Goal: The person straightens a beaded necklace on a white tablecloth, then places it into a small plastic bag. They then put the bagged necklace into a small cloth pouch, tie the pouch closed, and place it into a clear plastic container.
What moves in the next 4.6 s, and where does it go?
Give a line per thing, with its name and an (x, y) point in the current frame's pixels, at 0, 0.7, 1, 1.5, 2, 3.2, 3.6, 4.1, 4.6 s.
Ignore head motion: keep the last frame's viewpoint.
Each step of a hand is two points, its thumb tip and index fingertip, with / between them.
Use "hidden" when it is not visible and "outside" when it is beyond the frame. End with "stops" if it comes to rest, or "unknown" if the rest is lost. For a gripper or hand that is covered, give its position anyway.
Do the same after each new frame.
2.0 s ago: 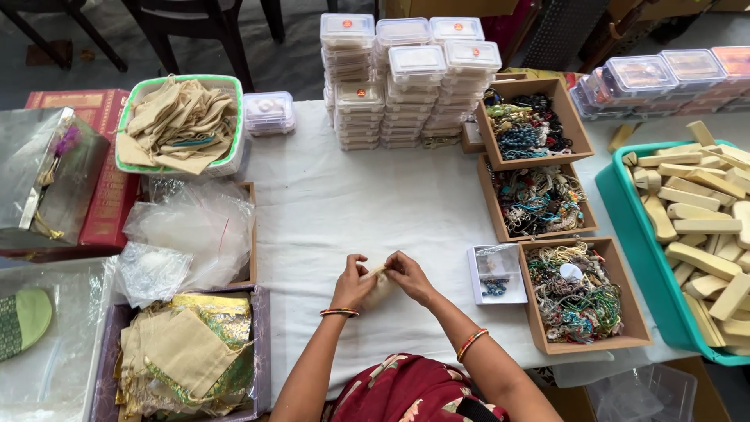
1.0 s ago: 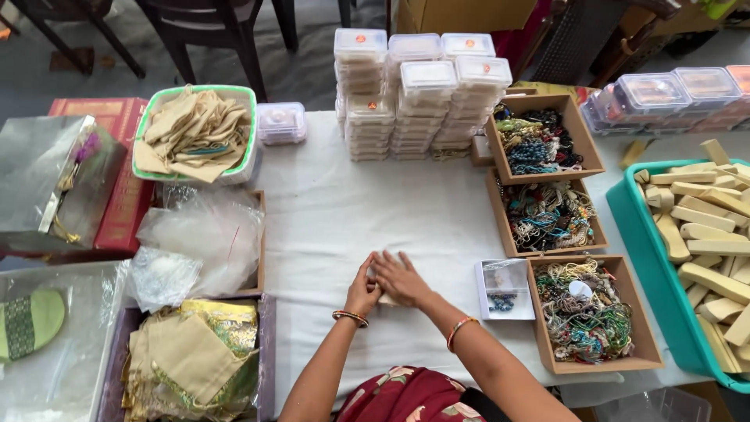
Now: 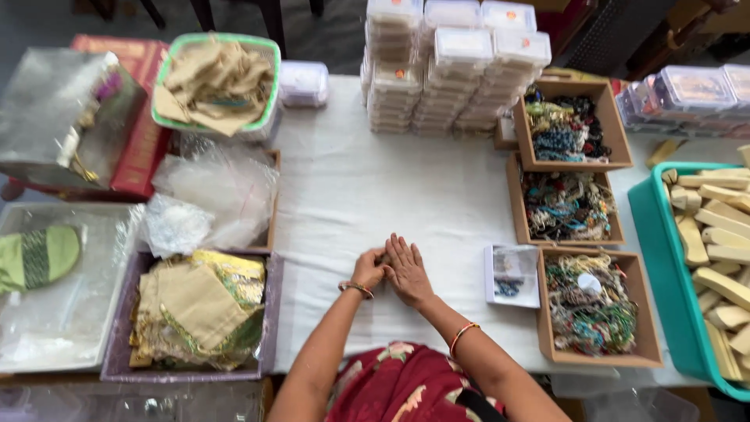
left hand: (388, 261)/(388, 245) (395, 267)/(394, 250) (385, 264)/(386, 261) (384, 267)/(386, 261) (379, 263)/(383, 258) (383, 254)/(388, 246) (395, 255)/(390, 257) (389, 265)/(385, 262) (393, 270)/(387, 266)
right hand: (382, 269)/(384, 240) (404, 253)/(400, 247) (388, 264)/(385, 253) (382, 270)/(386, 242) (390, 320)/(384, 284) (394, 269)/(391, 258) (413, 251)/(405, 252) (405, 260)/(407, 268) (410, 269)/(412, 268)

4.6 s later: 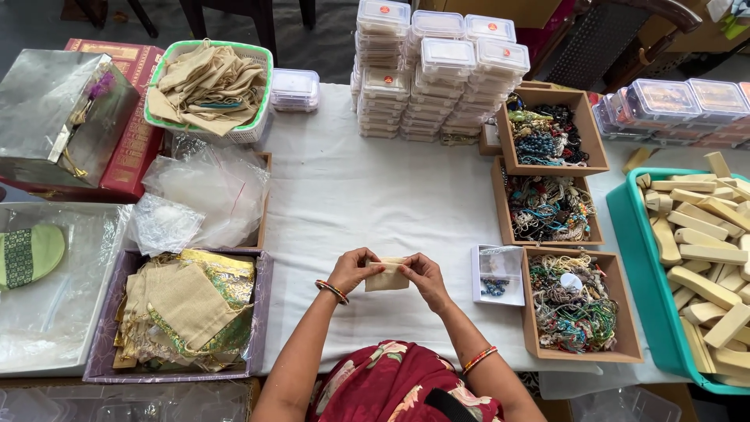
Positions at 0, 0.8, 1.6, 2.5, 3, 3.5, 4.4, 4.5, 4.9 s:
small beige cloth pouch: (387, 275) (389, 289) (386, 287) (396, 267) (394, 252) (395, 272) (402, 277) (403, 271) (394, 251)
left hand: (384, 268)/(378, 264) (390, 290)/(386, 280) (383, 284)/(377, 270) (389, 270)/(399, 253) (384, 264)/(390, 241) (391, 266)/(382, 267) (396, 280)/(405, 261) (396, 277)/(402, 252) (390, 255)/(385, 232)
right hand: (401, 267)/(403, 266) (395, 283)/(397, 280) (397, 279)/(409, 264) (409, 248)/(398, 251) (395, 266)/(392, 247) (404, 261)/(398, 257) (419, 241)/(402, 254) (430, 238)/(408, 248) (427, 251)/(419, 231)

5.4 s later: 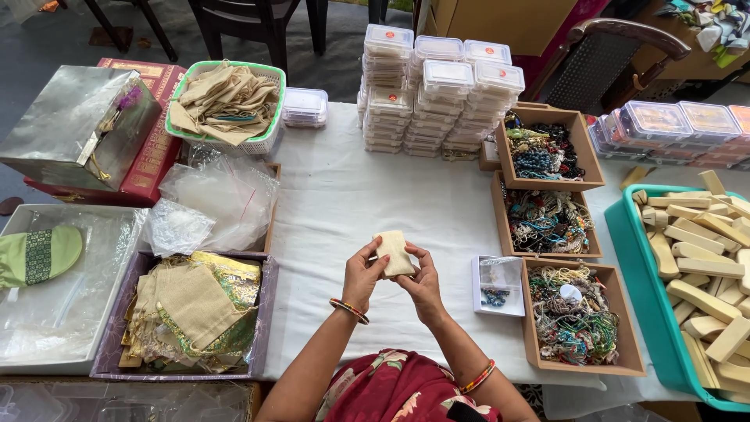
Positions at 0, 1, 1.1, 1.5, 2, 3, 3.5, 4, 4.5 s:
small beige cloth pouch: (394, 254) (395, 252) (393, 250) (400, 261) (403, 283) (412, 279) stops
left hand: (387, 256)/(381, 238) (395, 264)/(383, 238) (391, 264)/(379, 238) (389, 267)/(389, 255) (396, 277)/(391, 262) unknown
right hand: (396, 277)/(406, 247) (406, 267)/(408, 252) (410, 270)/(406, 249) (411, 265)/(405, 248) (413, 259)/(408, 265) (417, 271)/(422, 274) stops

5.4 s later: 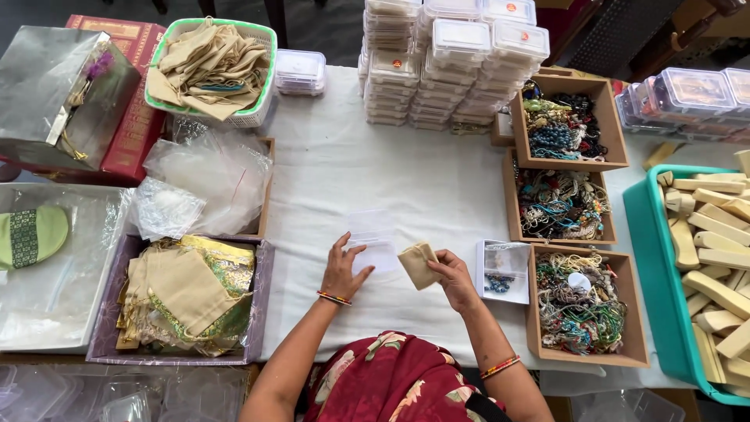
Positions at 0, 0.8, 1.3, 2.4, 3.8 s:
small beige cloth pouch: (420, 265) (373, 252) (375, 257) (374, 259) hidden
clear plastic container with hinged lid: (374, 252) (373, 249) (375, 254) (374, 258) (408, 61)
left hand: (372, 266)/(361, 245) (373, 271)/(363, 257) (375, 274)/(364, 261) (361, 277)/(365, 257) (375, 254)/(379, 242)
right hand: (431, 260)/(431, 257) (379, 265)/(375, 259) (383, 277)/(387, 259) (391, 275)/(394, 260) (408, 76)/(408, 53)

